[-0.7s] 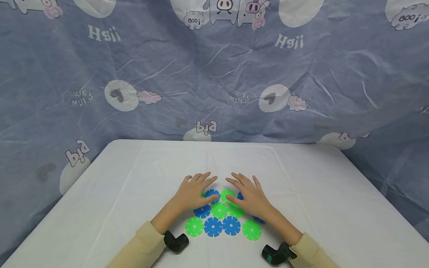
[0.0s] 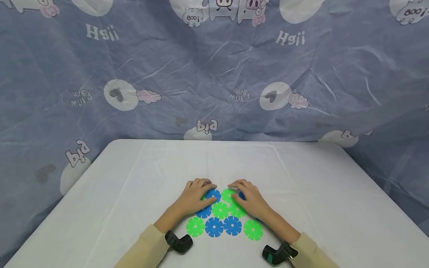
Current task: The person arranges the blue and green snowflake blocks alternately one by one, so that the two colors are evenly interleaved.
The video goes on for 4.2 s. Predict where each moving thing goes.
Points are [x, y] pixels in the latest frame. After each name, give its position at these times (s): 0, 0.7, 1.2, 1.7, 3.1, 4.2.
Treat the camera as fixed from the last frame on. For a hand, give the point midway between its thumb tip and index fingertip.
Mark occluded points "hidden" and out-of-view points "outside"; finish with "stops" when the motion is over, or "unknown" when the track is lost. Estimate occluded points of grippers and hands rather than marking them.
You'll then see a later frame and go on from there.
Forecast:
blue snowflake block: [213, 196] [213, 195] [211, 192] [191, 176] [172, 179] [172, 181]
green snowflake block: [229, 196] [229, 196] [229, 195] [229, 195] [229, 195] [218, 187]
left hand: [221, 193] [221, 193] [220, 187] [199, 171] [179, 179] [179, 180]
right hand: [234, 191] [233, 195] [234, 195] [234, 194] [233, 195] [221, 184]

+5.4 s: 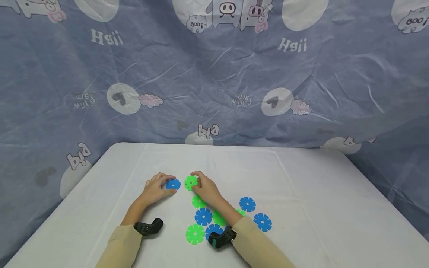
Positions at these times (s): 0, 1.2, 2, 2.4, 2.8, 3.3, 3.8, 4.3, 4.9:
blue snowflake block: [203, 217] [203, 217] [203, 217] [203, 217] [203, 217] [203, 217] [203, 217] [203, 215] [202, 202]
right hand: [196, 180] [193, 186] [192, 187] [194, 186] [201, 192] [209, 214] [210, 217] [208, 215] [205, 198]

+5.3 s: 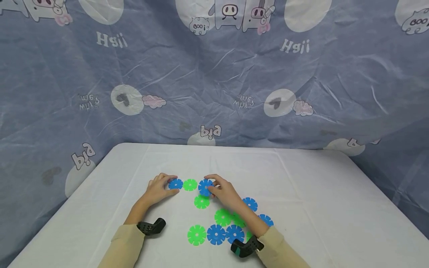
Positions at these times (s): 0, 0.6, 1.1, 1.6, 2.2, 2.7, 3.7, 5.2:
green snowflake block: [202, 202] [202, 202] [202, 202] [202, 202] [202, 202] [202, 202] [203, 201] [220, 185]
right hand: [210, 183] [214, 184] [214, 186] [212, 190] [211, 190] [206, 197] [204, 200] [225, 185]

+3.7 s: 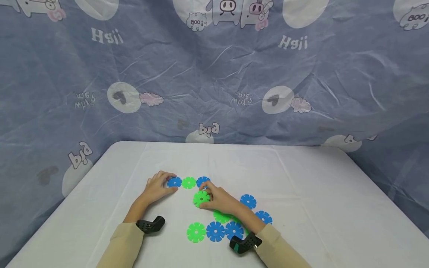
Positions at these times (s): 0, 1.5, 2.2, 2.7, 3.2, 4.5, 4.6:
green snowflake block: [202, 199] [219, 183] stops
right hand: [203, 198] [224, 183] [222, 186] [222, 184] [235, 184] [253, 201] [254, 201]

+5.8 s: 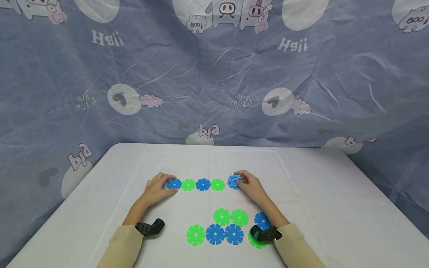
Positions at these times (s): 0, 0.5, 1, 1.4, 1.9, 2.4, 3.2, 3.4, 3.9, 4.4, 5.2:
green snowflake block: [195, 235] [195, 235] [195, 235] [195, 235] [195, 235] [195, 235] [195, 235] [195, 235] [195, 235] [194, 233] [226, 197]
right hand: [240, 178] [240, 181] [239, 185] [238, 186] [237, 185] [236, 185] [215, 194] [203, 214] [197, 236] [196, 233] [225, 193]

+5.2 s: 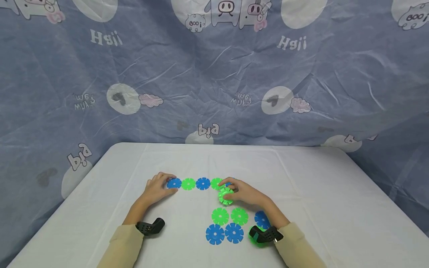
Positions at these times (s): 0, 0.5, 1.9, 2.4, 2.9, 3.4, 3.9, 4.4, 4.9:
green snowflake block: [226, 196] [244, 186] stops
right hand: [225, 192] [244, 182] [251, 181] [250, 182] [248, 178] [230, 183] [216, 228] [215, 235] [215, 234]

